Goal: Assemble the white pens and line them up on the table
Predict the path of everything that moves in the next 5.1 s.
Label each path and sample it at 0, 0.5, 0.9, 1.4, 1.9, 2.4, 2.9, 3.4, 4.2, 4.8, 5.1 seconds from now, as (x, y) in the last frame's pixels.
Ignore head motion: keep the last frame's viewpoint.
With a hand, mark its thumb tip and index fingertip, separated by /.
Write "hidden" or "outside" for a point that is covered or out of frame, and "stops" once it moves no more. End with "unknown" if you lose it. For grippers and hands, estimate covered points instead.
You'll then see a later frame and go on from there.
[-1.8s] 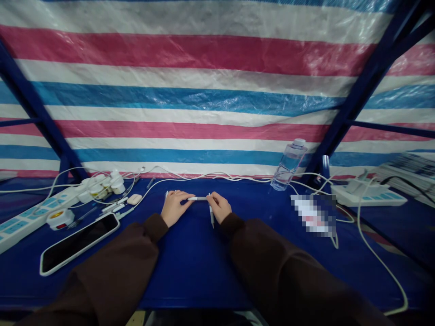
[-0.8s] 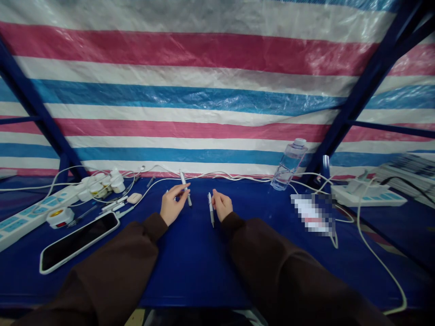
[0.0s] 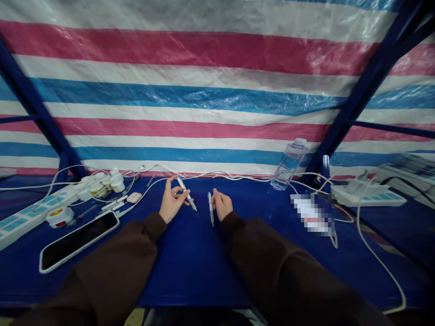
white pen with grey grip: (187, 195) (186, 194) (186, 195) (187, 197) (189, 196) (191, 196) (202, 206) (201, 208) (204, 209) stops
left hand: (190, 191)/(179, 176) (187, 188)/(177, 175) (187, 188)/(179, 176) (188, 188)/(180, 178) (189, 189)/(180, 176) (189, 190)/(181, 176) (196, 208)/(206, 199) (198, 211)/(206, 205) (201, 213)/(208, 206) (199, 207)/(204, 201) (182, 197)/(180, 193)
right hand: (215, 189)/(213, 204) (215, 190)/(212, 204) (214, 190)/(212, 204) (214, 190)/(212, 204) (203, 199)/(209, 209) (197, 209)/(202, 215) (202, 215)/(203, 213) (210, 204)/(209, 199) (209, 203)/(206, 200) (209, 202)/(209, 193) (209, 201)/(210, 192)

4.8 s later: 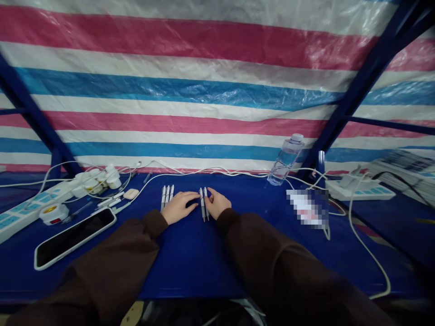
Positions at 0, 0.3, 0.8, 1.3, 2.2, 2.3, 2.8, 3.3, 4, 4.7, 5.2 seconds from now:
white pen with grey grip: (171, 195) (172, 193) (174, 191) (181, 194) (191, 190) (194, 192) (196, 190) (195, 191) stops
left hand: (197, 203)/(202, 197) (180, 193)/(177, 189) (177, 193)/(170, 194) (185, 187)/(181, 194) (190, 193)/(192, 191) (192, 195)/(195, 193) (191, 192)/(190, 190) (190, 192)/(189, 194) stops
right hand: (206, 197)/(206, 189) (207, 197)/(208, 188) (207, 196)/(206, 191) (207, 196)/(206, 191) (212, 194)/(211, 178) (212, 193)/(208, 179) (210, 192)/(204, 189) (207, 194)/(203, 189) (206, 195)/(202, 186) (206, 195)/(201, 192) (206, 198)/(199, 193)

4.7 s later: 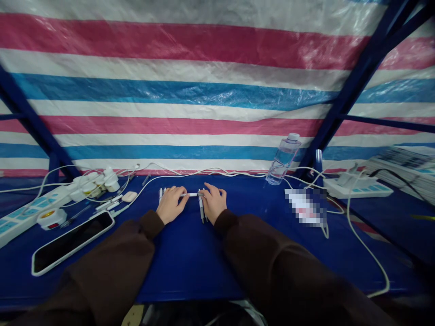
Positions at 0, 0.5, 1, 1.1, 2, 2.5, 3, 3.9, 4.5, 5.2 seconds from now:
white pen with grey grip: (193, 195) (193, 196) (193, 198) (193, 198) (179, 188) (179, 189) (178, 188) (188, 188) stops
left hand: (189, 194)/(188, 197) (189, 195)/(188, 198) (191, 196)/(187, 200) (191, 196)/(188, 200) (181, 186)/(182, 190) (181, 188)/(184, 189) (181, 186)/(183, 187) (185, 188)/(184, 188) (184, 187)/(185, 188) (186, 187)/(189, 191)
right hand: (204, 196)/(200, 193) (205, 199)/(197, 194) (205, 199)/(198, 196) (205, 199)/(198, 197) (212, 192)/(209, 185) (213, 189)/(217, 183) (211, 191)/(215, 187) (213, 193)/(209, 190) (205, 194)/(201, 190) (199, 195)/(198, 193)

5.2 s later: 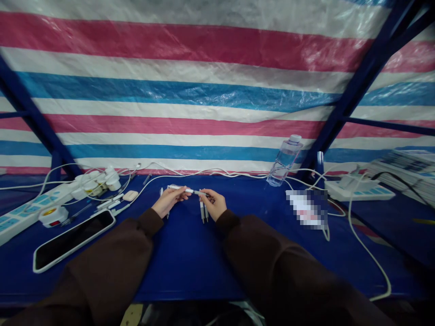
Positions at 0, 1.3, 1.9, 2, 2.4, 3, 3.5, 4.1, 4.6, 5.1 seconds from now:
white pen with grey grip: (190, 190) (189, 189) (188, 191) (188, 191) (188, 191) (186, 196) (184, 198) (182, 199) (184, 197) (187, 201)
left hand: (187, 187)/(190, 191) (185, 185)/(188, 190) (185, 186)/(189, 189) (186, 186)/(190, 190) (186, 186)/(188, 190) (186, 188)/(181, 178) (184, 186)/(182, 180) (184, 185)/(182, 178) (185, 186)/(181, 177) (188, 188)/(184, 182)

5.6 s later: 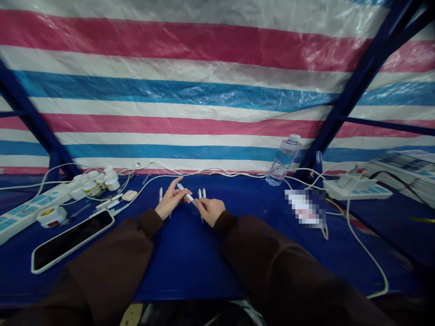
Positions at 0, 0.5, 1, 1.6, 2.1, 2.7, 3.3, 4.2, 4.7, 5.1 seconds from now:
white pen with grey grip: (190, 197) (195, 200) (196, 205) (197, 206) (197, 206) (197, 206) hidden hidden (197, 205) (197, 206)
left hand: (188, 190)/(184, 176) (191, 197)/(195, 189) (192, 204)/(196, 196) (193, 212)/(200, 196) (198, 217)/(200, 196) (199, 216)/(203, 196) unknown
right hand: (196, 201)/(200, 209) (196, 206)/(202, 211) (196, 207)/(202, 211) (205, 200)/(203, 197) (204, 201)/(203, 199) (204, 201)/(203, 196) stops

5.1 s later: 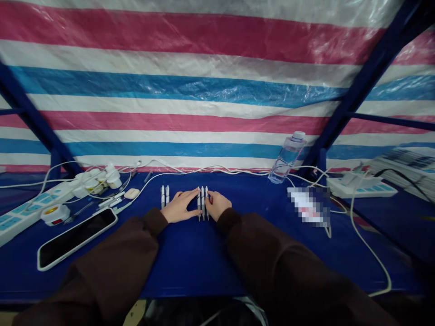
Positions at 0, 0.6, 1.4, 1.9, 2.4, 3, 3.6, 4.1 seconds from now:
white pen with grey grip: (167, 195) (176, 191) (188, 185) (190, 196) (196, 194) stops
left hand: (201, 212)/(202, 190) (175, 192)/(167, 190) (188, 188)/(187, 186) (191, 198)/(194, 196) (193, 196)/(196, 194) (191, 192)/(191, 193) (194, 194)/(187, 195) (193, 194)/(189, 196)
right hand: (208, 198)/(205, 193) (207, 198)/(205, 194) (208, 194)/(206, 189) (212, 195)/(204, 182) (212, 193)/(204, 189) (208, 195)/(204, 192) stops

